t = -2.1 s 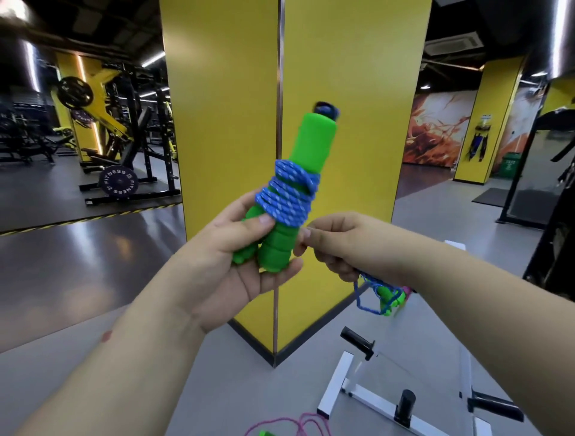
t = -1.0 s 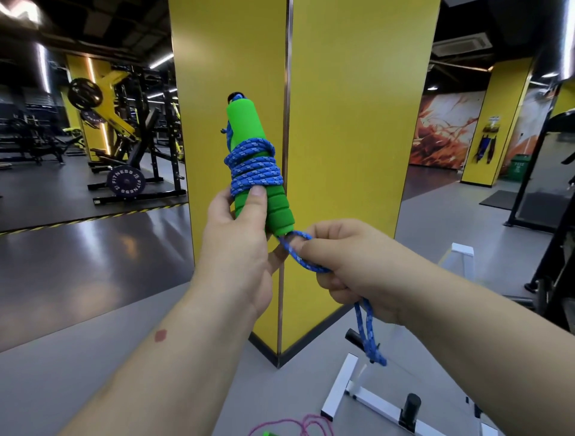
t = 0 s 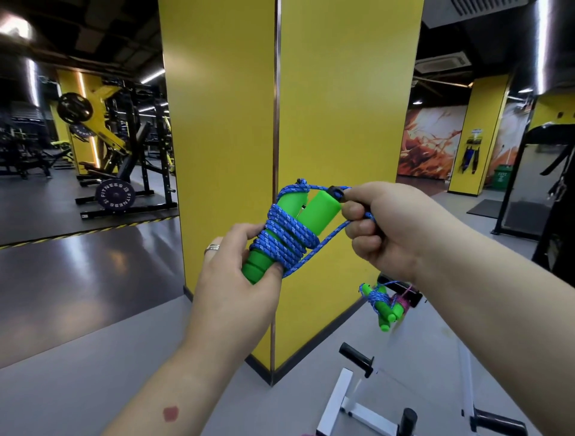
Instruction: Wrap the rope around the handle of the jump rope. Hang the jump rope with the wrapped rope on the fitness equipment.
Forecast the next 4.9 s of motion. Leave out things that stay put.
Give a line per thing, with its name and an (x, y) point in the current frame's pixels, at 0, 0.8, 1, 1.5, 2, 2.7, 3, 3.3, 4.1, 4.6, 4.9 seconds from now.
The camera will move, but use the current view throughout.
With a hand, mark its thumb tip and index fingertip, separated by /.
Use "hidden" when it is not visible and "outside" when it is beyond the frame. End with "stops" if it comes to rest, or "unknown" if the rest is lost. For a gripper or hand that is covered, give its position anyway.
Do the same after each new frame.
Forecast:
blue jump rope with green handles: (285, 236) (289, 254) (291, 251) (334, 292) (344, 301) (357, 317) (361, 317) (362, 316) (366, 315) (360, 321) (363, 319)
left hand: (282, 260)/(276, 229) (285, 272)/(290, 271) (283, 273)/(299, 274) (330, 308)/(354, 309) (343, 288)/(360, 307) (361, 300)/(366, 309) (365, 296)/(367, 310) (364, 298)/(368, 316) (368, 299)/(359, 298) (364, 304)/(359, 310) (366, 303)/(367, 314)
right hand: (343, 196)/(342, 196) (317, 222)/(320, 222) (316, 225)/(313, 221) (343, 275)/(338, 273) (369, 284)/(357, 294) (368, 297)/(365, 299) (373, 299)/(361, 299) (373, 301)/(357, 300) (377, 298)/(370, 299) (374, 305)/(364, 304) (379, 305)/(365, 302)

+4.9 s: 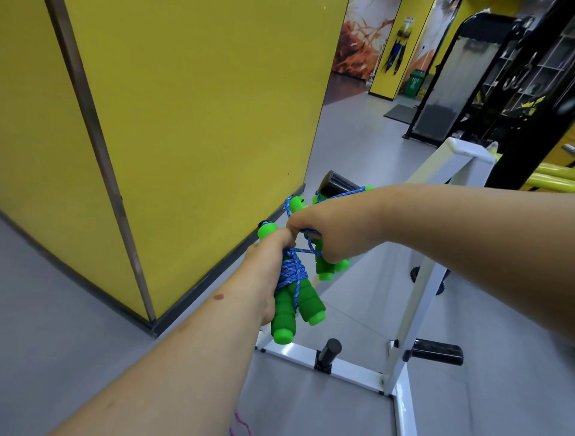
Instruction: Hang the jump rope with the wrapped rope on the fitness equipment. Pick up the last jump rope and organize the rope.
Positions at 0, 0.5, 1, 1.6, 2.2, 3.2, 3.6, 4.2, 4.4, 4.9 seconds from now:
blue jump rope with green handles: (291, 271) (314, 226) (305, 218) (299, 217) (322, 226) (331, 255) (328, 255) (328, 248) stops
left hand: (300, 239)/(297, 254) (317, 191)/(281, 195) (325, 188)/(292, 193) (317, 198)/(305, 206) (329, 209)/(326, 217) (336, 228)/(304, 242) (317, 224)/(302, 235) (285, 234)/(294, 216) (260, 247)/(272, 228) (104, 415)/(125, 375)
right hand: (327, 244)/(299, 240) (349, 203)/(309, 193) (349, 180)/(317, 179) (350, 173)/(343, 172) (370, 172)/(375, 178) (370, 184)/(364, 184) (365, 185)/(363, 185) (375, 184)/(340, 167) (341, 220)/(312, 193) (170, 413)/(151, 363)

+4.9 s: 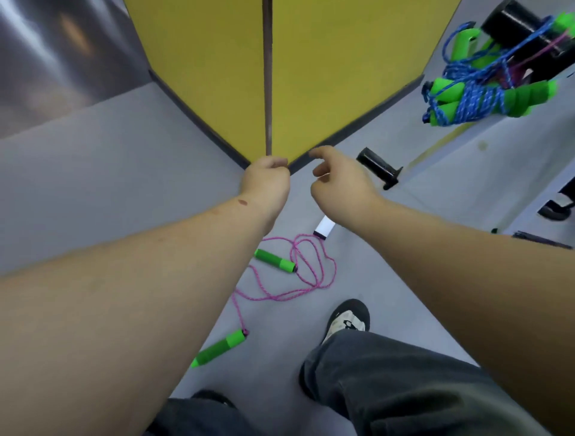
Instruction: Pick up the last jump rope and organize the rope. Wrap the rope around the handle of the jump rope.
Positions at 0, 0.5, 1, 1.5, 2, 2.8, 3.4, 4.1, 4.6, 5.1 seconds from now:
pink jump rope with green handles: (280, 274) (280, 274) (280, 274) (276, 279) (276, 276) (266, 234) (281, 30) outside hidden hidden
left hand: (282, 175)/(291, 160) (248, 238)/(251, 227) (247, 292)/(245, 272) (242, 339)/(245, 316) (243, 312)/(240, 295) (231, 207)/(235, 196) outside unknown
right hand: (325, 181)/(311, 152) (296, 252)/(289, 232) (280, 276)/(271, 262) (280, 275)/(274, 269) (280, 280)/(273, 271) (275, 207)/(270, 196) unknown

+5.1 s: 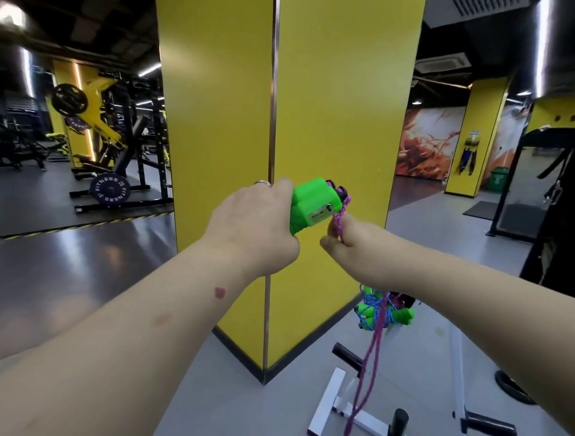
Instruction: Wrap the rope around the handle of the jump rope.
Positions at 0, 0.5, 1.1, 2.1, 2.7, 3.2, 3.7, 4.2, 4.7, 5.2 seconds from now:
pink jump rope with green handles: (298, 211) (287, 229) (289, 218) (301, 227) (289, 248) (314, 228) (281, 230) (295, 179) (279, 228) (314, 201)
left hand: (281, 228)/(284, 203) (260, 252)/(268, 229) (270, 240)/(275, 222) (306, 265)/(311, 245) (254, 264)/(275, 249) (280, 246)/(282, 246) (251, 245)/(252, 247) (288, 218)/(286, 213) (250, 238)/(255, 238) (302, 225)/(288, 197)
right hand: (319, 236)/(334, 242) (325, 215)/(336, 250) (305, 236)/(333, 249) (318, 223)/(333, 233) (306, 244)/(316, 243) (333, 235)/(341, 247) (301, 247)/(321, 258) (313, 247)/(322, 263) (298, 223)/(312, 225) (317, 231)/(320, 245)

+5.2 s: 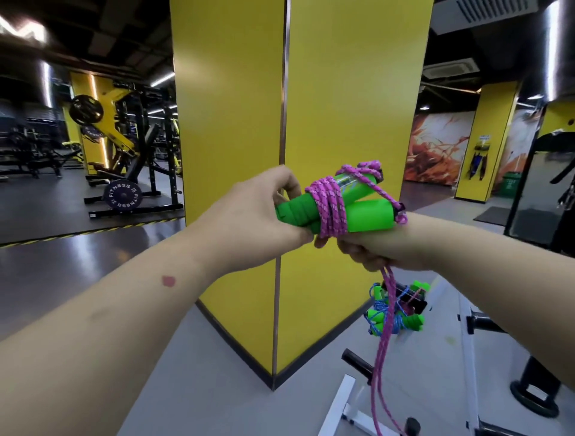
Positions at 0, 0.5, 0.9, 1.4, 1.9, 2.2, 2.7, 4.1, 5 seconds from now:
pink jump rope with green handles: (328, 208) (297, 225) (330, 218) (297, 214) (339, 249) (319, 184) (309, 224) (327, 248) (329, 262)
left hand: (317, 231)/(303, 204) (269, 228)/(278, 211) (323, 244)/(319, 222) (287, 229)/(277, 204) (314, 259)/(313, 223) (307, 206)/(289, 184) (300, 228)/(292, 207) (339, 226)/(334, 219) (301, 218)/(311, 222)
right hand: (329, 237)/(333, 250) (317, 232)/(331, 241) (348, 220)/(346, 220) (307, 249)/(333, 263) (317, 200)/(326, 200) (316, 230)/(320, 251) (321, 234)/(328, 239) (317, 195)/(330, 208) (357, 213)/(350, 225)

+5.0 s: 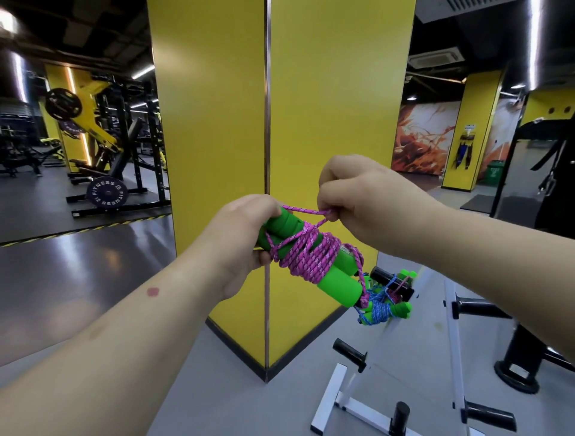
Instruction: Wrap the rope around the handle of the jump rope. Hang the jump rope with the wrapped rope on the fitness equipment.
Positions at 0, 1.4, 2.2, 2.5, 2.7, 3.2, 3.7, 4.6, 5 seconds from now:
pink jump rope with green handles: (310, 253) (286, 210) (338, 271) (355, 274) (357, 274) (363, 280) stops
left hand: (280, 210)/(291, 213) (272, 211)/(308, 215) (355, 272)/(347, 277) (360, 270)/(352, 258) (368, 270)/(353, 262) (374, 278)/(360, 271) (373, 279)/(370, 281) (369, 274)/(366, 275) (370, 276)/(363, 278)
right hand: (338, 203)/(331, 215) (324, 230)/(306, 241) (372, 262)/(363, 267) (380, 270)/(366, 273) (381, 270)/(367, 272) (377, 265)/(370, 267) (379, 268)/(376, 267) (377, 264)/(380, 268) (379, 262)/(381, 268)

